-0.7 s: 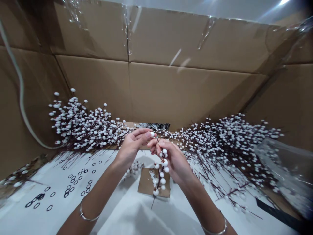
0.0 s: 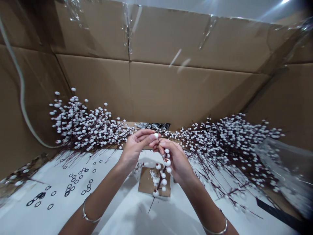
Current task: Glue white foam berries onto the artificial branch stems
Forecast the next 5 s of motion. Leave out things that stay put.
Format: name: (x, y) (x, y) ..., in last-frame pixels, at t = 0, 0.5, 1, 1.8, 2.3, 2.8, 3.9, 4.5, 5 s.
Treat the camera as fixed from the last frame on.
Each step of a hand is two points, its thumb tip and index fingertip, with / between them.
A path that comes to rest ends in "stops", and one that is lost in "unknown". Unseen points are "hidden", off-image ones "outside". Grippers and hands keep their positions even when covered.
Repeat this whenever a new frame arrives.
brown stem with white berries: (163, 170) (164, 170) (162, 168) (168, 148) (123, 116) (79, 114) hidden hidden hidden
brown stem with white berries: hidden hidden hidden hidden hidden hidden hidden (169, 116) (151, 109)
white foam berry: (156, 136) (157, 137) (157, 137) (183, 123) (132, 93) hidden hidden hidden hidden
left hand: (156, 136)/(154, 133) (157, 138)/(155, 134) (157, 139)/(155, 136) (161, 161)/(167, 137) (121, 125)/(121, 122) (88, 112)/(84, 113) (124, 139)/(114, 118) (162, 155)/(162, 152) (151, 140)/(153, 145)
right hand: (161, 142)/(164, 155) (162, 143)/(164, 155) (161, 143)/(163, 155) (180, 131)/(176, 137) (180, 130)/(175, 122) (186, 128)/(181, 127) (189, 147)/(188, 148) (164, 137)/(158, 140) (161, 155)/(160, 151)

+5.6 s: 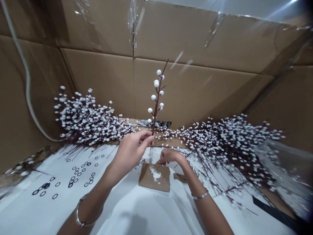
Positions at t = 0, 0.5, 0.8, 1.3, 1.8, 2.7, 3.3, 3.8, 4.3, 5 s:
brown stem with white berries: (157, 106) (157, 107) (155, 107) (146, 101) (151, 106) (154, 106) (164, 111) (167, 114) (167, 114) (171, 119)
small cardboard glue spatula: (158, 166) (158, 165) (155, 162) (164, 134) (165, 123) (165, 124) (183, 115) (182, 116) (182, 116) (194, 114)
left hand: (153, 137)/(155, 142) (153, 137)/(154, 141) (153, 136)/(154, 140) (147, 128)/(147, 132) (152, 129)/(153, 132) (153, 129)/(154, 133) (156, 134)/(157, 137) (157, 135)/(158, 140) (157, 135)/(157, 139) (159, 138)/(159, 145)
right hand: (159, 164)/(164, 165) (156, 155)/(160, 157) (158, 157)/(159, 157) (166, 133)/(164, 134) (171, 128)/(169, 129) (170, 128)/(169, 129) (186, 122)/(186, 124) (185, 123)/(185, 124) (187, 122)/(186, 124) (197, 121)/(197, 121)

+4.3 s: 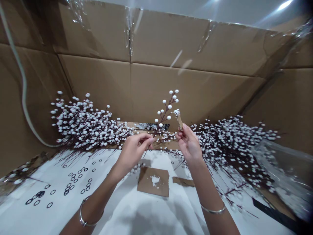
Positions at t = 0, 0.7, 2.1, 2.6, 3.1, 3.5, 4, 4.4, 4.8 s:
brown stem with white berries: (163, 117) (167, 122) (173, 128) (174, 128) (174, 128) (172, 127) (167, 125) stops
small cardboard glue spatula: (179, 119) (190, 117) (204, 116) (202, 117) (203, 117) (203, 117) (157, 161) (155, 168) (156, 170)
left hand: (154, 139)/(155, 143) (156, 141)/(156, 148) (158, 147)/(156, 157) (158, 147)/(156, 158) (158, 147)/(156, 158) (158, 146)/(154, 157) (154, 144)/(153, 151) stops
right hand: (183, 125)/(183, 126) (193, 124)/(194, 124) (207, 122)/(207, 125) (206, 122)/(205, 125) (206, 122)/(206, 125) (207, 123)/(206, 125) (161, 154)/(160, 155) (158, 161)/(156, 163) (161, 163)/(159, 164)

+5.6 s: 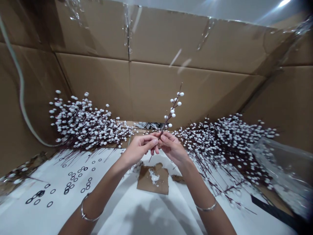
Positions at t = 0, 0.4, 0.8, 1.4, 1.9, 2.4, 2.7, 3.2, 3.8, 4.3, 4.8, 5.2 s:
brown stem with white berries: (167, 121) (170, 114) (174, 112) (169, 120) (165, 122) (165, 121) (165, 121) (165, 121) (166, 120) (171, 118) (171, 119) (180, 122)
white foam berry: hidden hidden hidden (153, 134) (152, 130) (154, 131) (154, 131) (154, 132) (156, 132) (158, 128) hidden hidden
left hand: (160, 141)/(159, 150) (135, 150)/(136, 152) (139, 158)/(136, 158) (153, 134)/(152, 129) (152, 130)/(151, 126) (153, 131)/(152, 128) (154, 132)/(152, 129) (155, 133)/(153, 130) (156, 134)/(155, 131) (155, 131)/(153, 124) (160, 143)/(160, 143) (154, 144)/(157, 148)
right hand: (162, 136)/(158, 135) (164, 132)/(163, 131) (167, 131)/(165, 132) (162, 134)/(161, 134) (162, 135)/(162, 136) (159, 137)/(161, 140) (158, 137)/(161, 141) (158, 137)/(162, 141) (160, 137)/(163, 141) (161, 135)/(161, 135) (172, 133)/(171, 125) (178, 127)/(178, 126)

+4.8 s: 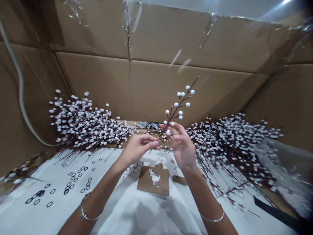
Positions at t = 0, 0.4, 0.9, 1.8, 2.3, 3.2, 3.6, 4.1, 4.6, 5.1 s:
brown stem with white berries: (172, 119) (181, 122) (180, 121) (163, 129) (161, 130) stops
left hand: (161, 143)/(161, 143) (155, 144)/(157, 148) (130, 151)/(127, 152) (153, 135)/(154, 132) (153, 133)/(153, 128) (152, 131)/(151, 129) (153, 131)/(152, 129) (153, 132)/(153, 130) (154, 133)/(155, 131) (155, 134)/(155, 132)
right hand: (173, 133)/(171, 125) (179, 127)/(179, 126) (177, 127)/(177, 126) (162, 133)/(159, 133) (161, 135)/(159, 135) (159, 137)/(158, 135) (159, 137)/(159, 138) (159, 139)/(159, 137) (160, 137)/(160, 138) (159, 137)/(160, 139)

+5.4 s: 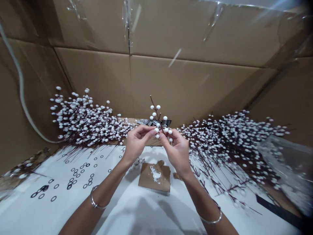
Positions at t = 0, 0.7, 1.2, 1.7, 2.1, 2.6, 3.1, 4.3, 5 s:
brown stem with white berries: (161, 129) (168, 128) (176, 126) (179, 130) (177, 132) (169, 137) (162, 138) (163, 138) (161, 136)
white foam berry: hidden hidden hidden hidden hidden (144, 129) (152, 126) (156, 129) (157, 126)
left hand: (156, 132)/(156, 130) (167, 148)/(169, 152) (163, 145)/(161, 148) (152, 143)/(151, 147) (131, 146)/(128, 147) (145, 128)/(144, 128) (150, 125)/(151, 124) (156, 130)/(155, 128) (157, 130)/(155, 120)
right hand: (161, 134)/(161, 135) (167, 127)/(164, 128) (185, 123)/(184, 116) (186, 122)/(186, 121) (181, 124)/(183, 122) (170, 128)/(170, 129) (161, 135)/(164, 139) (161, 136)/(164, 140) (162, 133)/(162, 134)

